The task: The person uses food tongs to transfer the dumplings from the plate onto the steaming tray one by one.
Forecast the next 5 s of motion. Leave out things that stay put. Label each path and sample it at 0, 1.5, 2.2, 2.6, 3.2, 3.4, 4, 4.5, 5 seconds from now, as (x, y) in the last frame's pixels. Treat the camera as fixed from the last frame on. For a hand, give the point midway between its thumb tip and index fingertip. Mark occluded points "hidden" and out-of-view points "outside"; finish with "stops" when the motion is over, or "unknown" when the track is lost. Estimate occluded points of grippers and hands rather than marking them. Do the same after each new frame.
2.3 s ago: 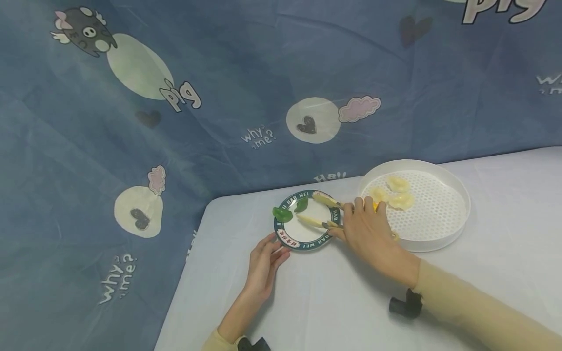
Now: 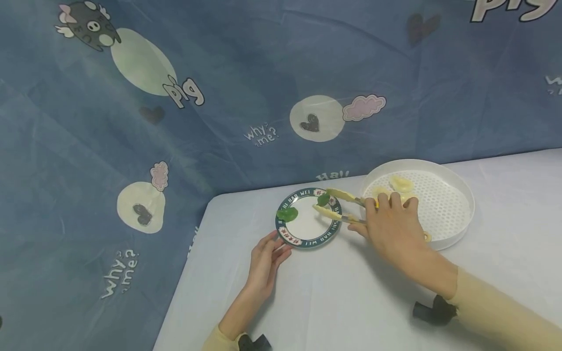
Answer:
yellow food tongs: (355, 210) (439, 230) (439, 232) (430, 221) (379, 226) (366, 229) (337, 226) (323, 222) (315, 220)
green dumpling: (323, 199) (399, 213) (400, 216) (397, 222) stops
right hand: (353, 221) (440, 246) (441, 248) (430, 238) (384, 238) (368, 238) (334, 233) (321, 227) (313, 225)

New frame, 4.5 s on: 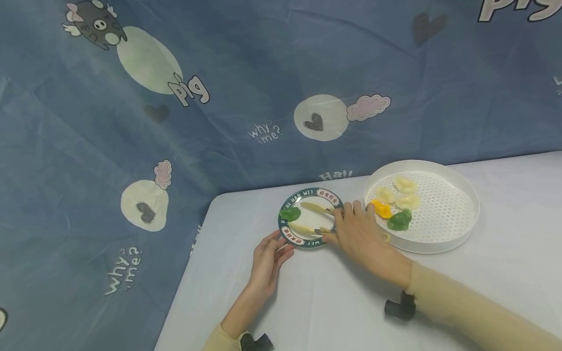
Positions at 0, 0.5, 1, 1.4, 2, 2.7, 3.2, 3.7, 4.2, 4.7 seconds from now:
yellow food tongs: (326, 222) (318, 220) (318, 221) (320, 222) (346, 217) (414, 202) (461, 202) (469, 207) (469, 208) (454, 202)
green dumpling: (290, 214) (290, 214) (291, 213) (293, 215) (315, 207) (374, 184) (422, 182) (432, 190) stops
right hand: (324, 227) (316, 225) (316, 225) (318, 227) (347, 226) (415, 215) (464, 215) (472, 221) (473, 225) (457, 218)

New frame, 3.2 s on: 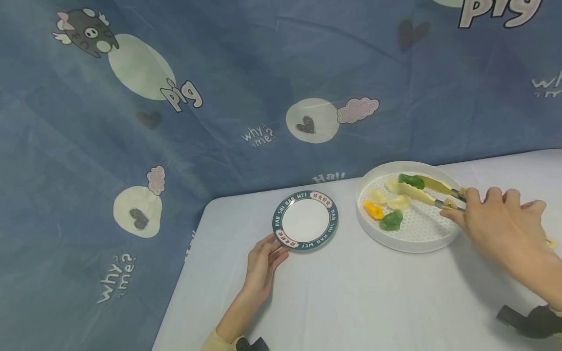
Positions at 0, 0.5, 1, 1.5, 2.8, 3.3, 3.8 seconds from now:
yellow food tongs: (449, 200) (456, 205) (456, 206) (442, 200) (335, 229) (336, 233) (334, 239)
green dumpling: (411, 181) (421, 189) stops
right hand: (452, 213) (460, 219) (461, 223) (446, 216) (331, 236) (334, 239) (332, 245)

